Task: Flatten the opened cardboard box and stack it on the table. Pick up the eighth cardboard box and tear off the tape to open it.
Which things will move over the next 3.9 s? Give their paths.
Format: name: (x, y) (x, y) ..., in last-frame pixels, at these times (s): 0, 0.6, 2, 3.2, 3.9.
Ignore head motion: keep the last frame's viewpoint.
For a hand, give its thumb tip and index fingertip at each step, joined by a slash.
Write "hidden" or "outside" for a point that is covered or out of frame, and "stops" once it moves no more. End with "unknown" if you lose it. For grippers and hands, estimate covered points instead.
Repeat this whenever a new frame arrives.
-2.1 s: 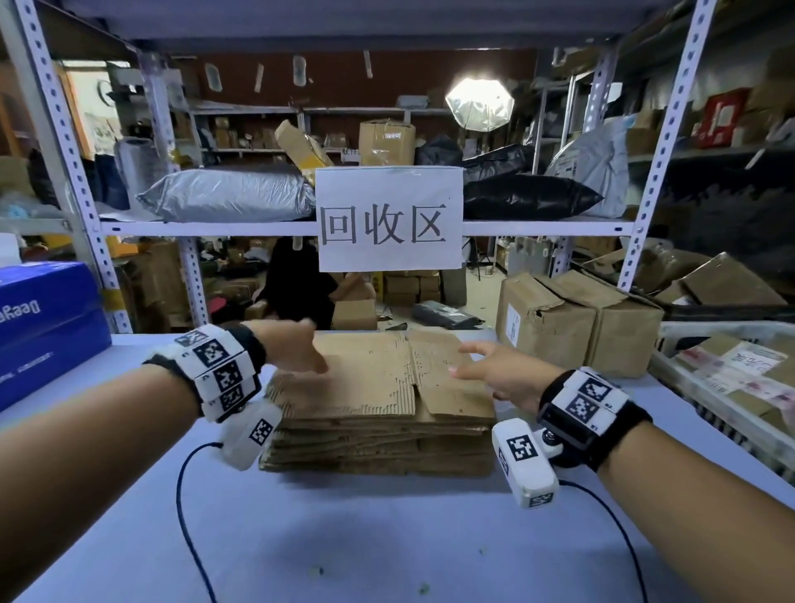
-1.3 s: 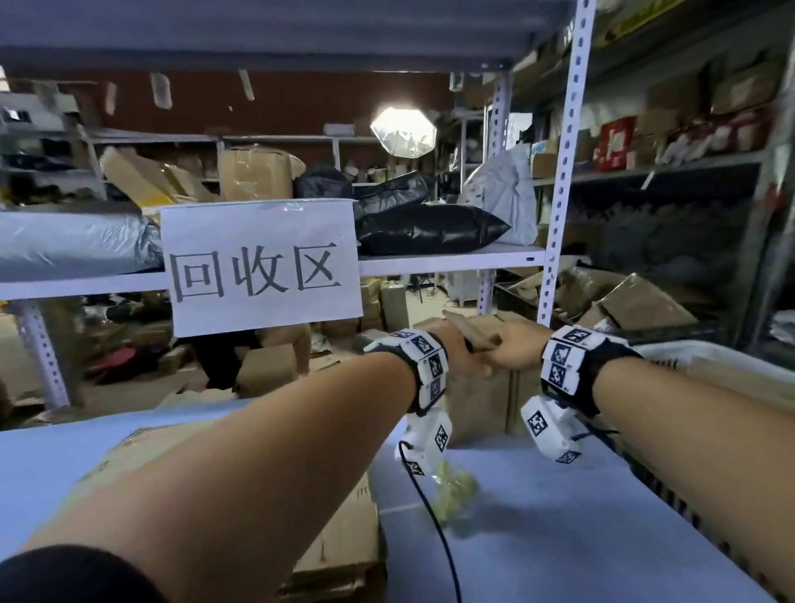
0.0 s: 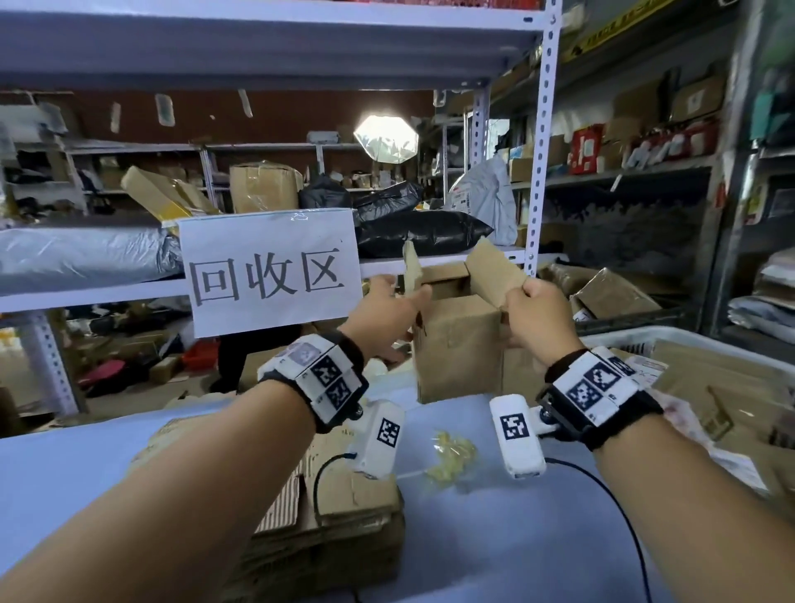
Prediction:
small brown cardboard box with one white label: (457, 333) (294, 382) (222, 417) (229, 385) (191, 409)
left hand: (426, 285)/(399, 284) (210, 382)/(221, 345) (126, 460)/(131, 353) (118, 419)/(122, 359) (246, 499)/(149, 350)
right hand: (512, 293)/(505, 309) (405, 331)/(414, 291) (366, 411)/(350, 318) (356, 372)/(373, 361) (245, 414)/(304, 310)

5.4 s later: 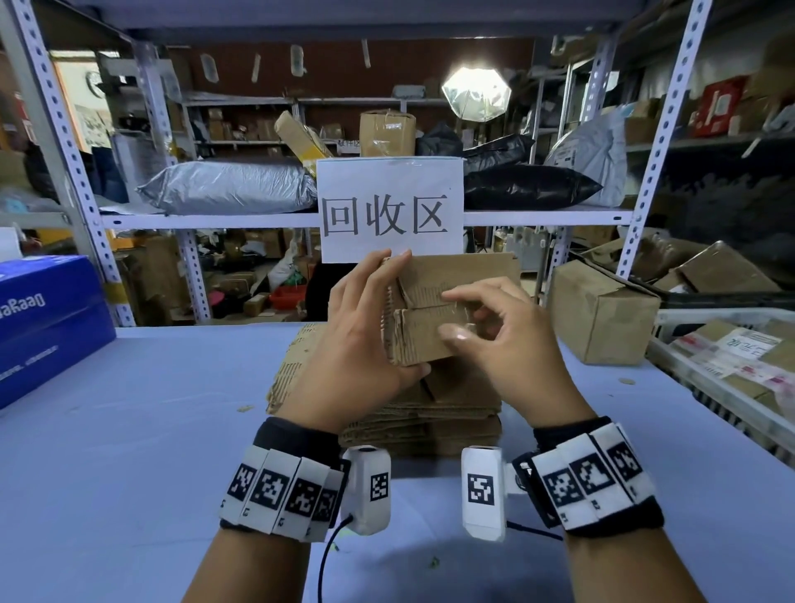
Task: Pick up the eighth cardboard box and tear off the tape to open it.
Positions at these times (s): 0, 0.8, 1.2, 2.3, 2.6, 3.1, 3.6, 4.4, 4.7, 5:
small brown cardboard box with one white label: (445, 306) (450, 309) (446, 308) (455, 310) (455, 310) (452, 307) (451, 310) (450, 311) (450, 313) (428, 307)
crumpled strip of clear tape: (445, 305) (453, 314) (472, 307) (482, 303) (485, 311) (498, 305) (499, 310) (535, 303) (533, 307) (523, 308)
left hand: (425, 369)/(404, 255) (430, 375)/(410, 256) (423, 373)/(399, 255) (435, 374)/(414, 257) (438, 376)/(418, 257) (428, 370)/(403, 255) (429, 375)/(402, 257) (418, 375)/(393, 261) (413, 376)/(390, 264) (372, 361)/(362, 261)
right hand: (442, 327)/(444, 299) (484, 320)/(457, 317) (456, 336)/(465, 330) (482, 300)/(487, 297) (486, 302)/(487, 303) (511, 299)/(511, 304) (489, 306)/(499, 321) (570, 282)/(534, 306) (535, 296)/(529, 313) (535, 294)/(523, 322)

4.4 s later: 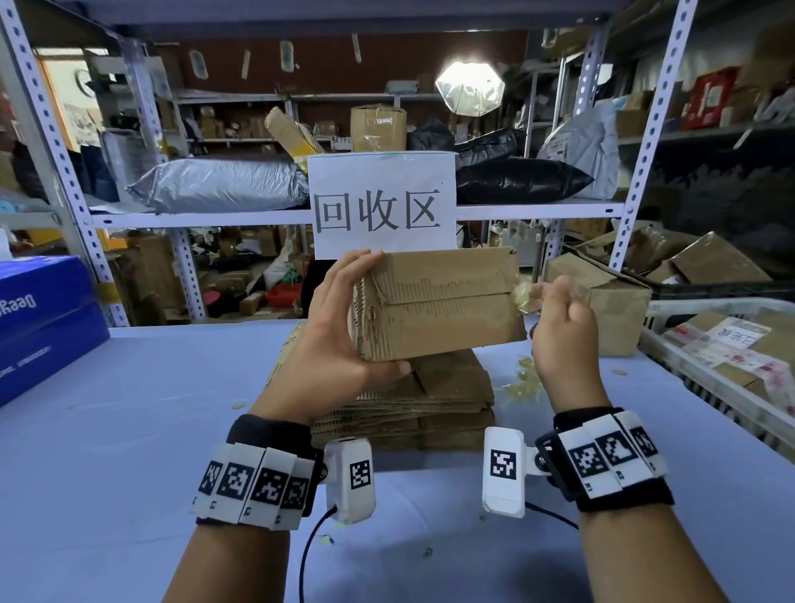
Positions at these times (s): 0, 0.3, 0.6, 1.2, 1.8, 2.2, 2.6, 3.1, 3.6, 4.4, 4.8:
small brown cardboard box with one white label: (440, 303) (440, 306) (418, 300) (409, 306) (410, 297) (413, 295) (410, 296) (412, 294) (415, 299) (405, 282) (427, 284)
crumpled strip of clear tape: (525, 295) (523, 299) (513, 300) (485, 306) (482, 294) (497, 299) (491, 297) (520, 338) (542, 369) hidden hidden
left hand: (409, 368)/(382, 255) (404, 370)/(379, 258) (364, 356)/(352, 255) (405, 365)/(378, 250) (402, 351)/(374, 248) (403, 349)/(378, 247) (401, 351)/(374, 249) (402, 348)/(377, 250) (402, 356)/(381, 254) (332, 279)/(295, 247) (353, 304)/(322, 260)
right hand: (559, 273)/(524, 298) (525, 288)/(520, 305) (525, 286)/(513, 313) (494, 287)/(476, 310) (495, 300)/(483, 281) (511, 291)/(494, 292) (494, 298)/(482, 299) (520, 306)/(512, 294) (553, 356)/(556, 359) (485, 234)/(468, 214) (479, 243)/(467, 227)

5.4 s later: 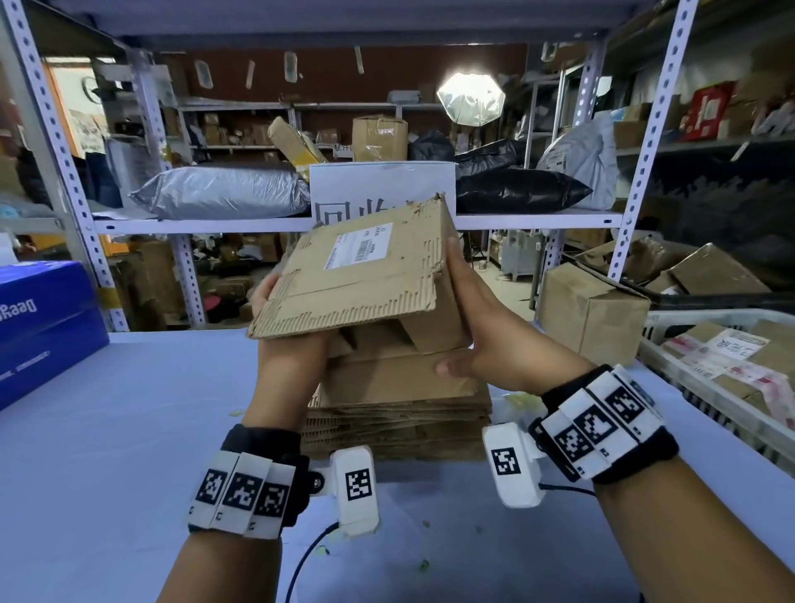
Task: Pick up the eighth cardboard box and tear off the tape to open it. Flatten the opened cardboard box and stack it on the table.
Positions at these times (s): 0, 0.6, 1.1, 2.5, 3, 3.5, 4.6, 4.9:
small brown cardboard box with one white label: (376, 296) (417, 284) (423, 298) (438, 354) (369, 384) stops
small brown cardboard box with two white labels: (593, 315) (593, 315) (593, 315) (593, 315) (618, 306) (609, 315) (366, 312) (344, 315)
left hand: (344, 297)/(288, 265) (342, 306)/(328, 261) (356, 310)/(366, 302) (383, 372)/(379, 353) (588, 313)/(574, 311) (602, 290)/(581, 299) (338, 324)/(307, 292) (320, 329)/(282, 303)
right hand: (434, 370)/(454, 235) (443, 299)/(464, 262) (515, 272)/(470, 267) (484, 359)/(489, 343) (636, 296)/(631, 287) (620, 288)/(617, 299) (428, 271)/(390, 257) (408, 304)/(411, 238)

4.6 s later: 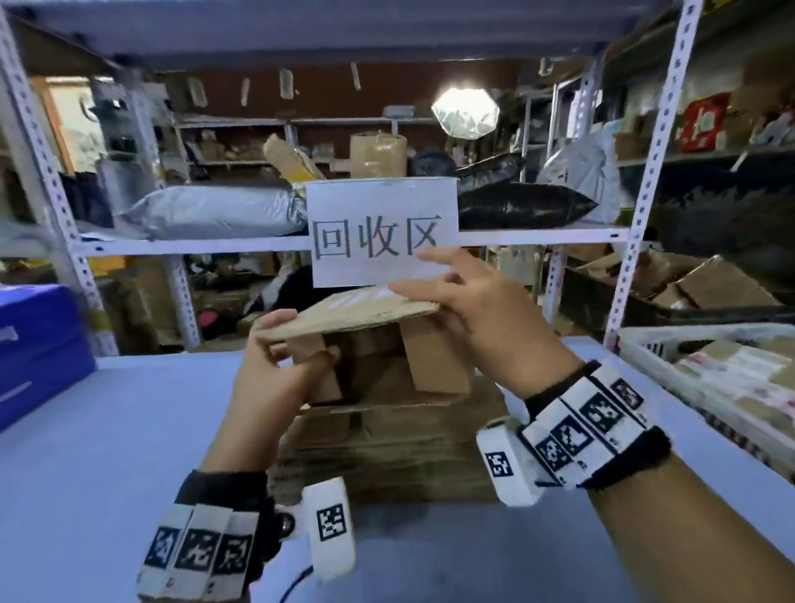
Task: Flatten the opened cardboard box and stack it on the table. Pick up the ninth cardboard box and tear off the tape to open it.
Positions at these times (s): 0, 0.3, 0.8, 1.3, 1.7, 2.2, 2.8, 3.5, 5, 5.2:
small brown cardboard box with two white labels: (373, 348) (351, 352) (384, 374) (393, 360) (399, 359) (408, 311) (406, 297) (408, 342) (404, 365) (408, 364)
strip of clear packing tape: hidden hidden hidden hidden hidden (402, 235) (514, 281) (475, 328) (474, 344) (476, 341)
left hand: (340, 355)/(306, 319) (321, 363)/(280, 333) (306, 371)/(320, 322) (304, 374)/(327, 313) (291, 323)/(282, 301) (300, 319)/(275, 291) (302, 326)/(306, 307) (362, 348)/(355, 322) (390, 374)/(380, 336) (392, 372)/(380, 331)
right hand: (439, 298)/(396, 283) (417, 333)/(419, 262) (438, 352)/(475, 301) (482, 342)/(474, 297) (495, 312)/(470, 316) (478, 366)/(479, 323) (497, 339)/(515, 316) (423, 349)/(492, 289) (442, 348)/(486, 328) (459, 341)/(488, 334)

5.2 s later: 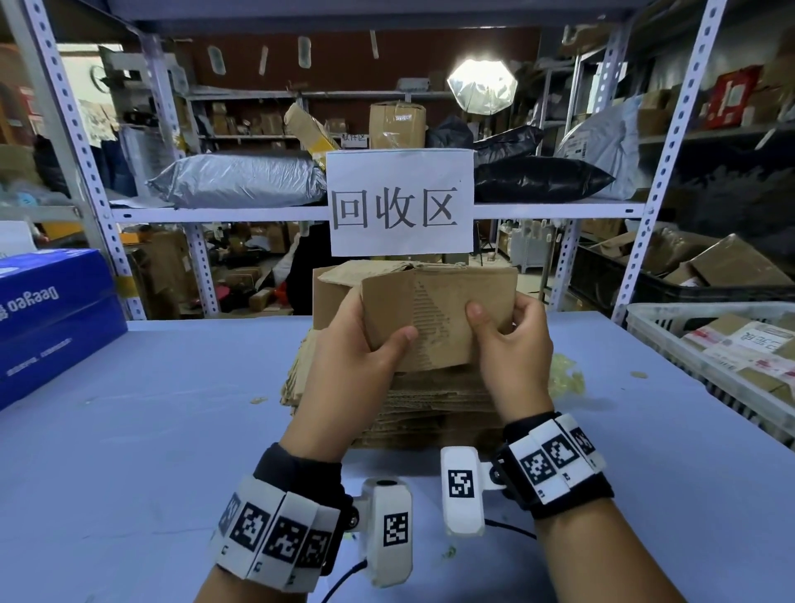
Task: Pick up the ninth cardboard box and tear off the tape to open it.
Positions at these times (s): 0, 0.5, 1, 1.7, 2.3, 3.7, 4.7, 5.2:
small brown cardboard box with two white labels: (427, 315) (425, 313) (428, 312) (418, 306) (403, 300) (479, 302) (461, 300) (462, 304)
strip of clear packing tape: (489, 300) (484, 298) (504, 307) (516, 294) (507, 304) (509, 303) (515, 289) (522, 312)
left hand: (411, 325)/(402, 286) (403, 322)/(393, 288) (402, 320)/(388, 286) (382, 313)/(368, 287) (363, 303)/(350, 278) (459, 367)/(442, 234) (441, 362)/(407, 239) (432, 371)/(409, 244)
right hand: (472, 302)/(500, 296) (463, 306)/(498, 292) (519, 286)/(508, 292) (515, 283)/(522, 272) (522, 292)/(522, 313) (552, 275)/(551, 292) (522, 288)/(524, 278) (488, 300)/(515, 300)

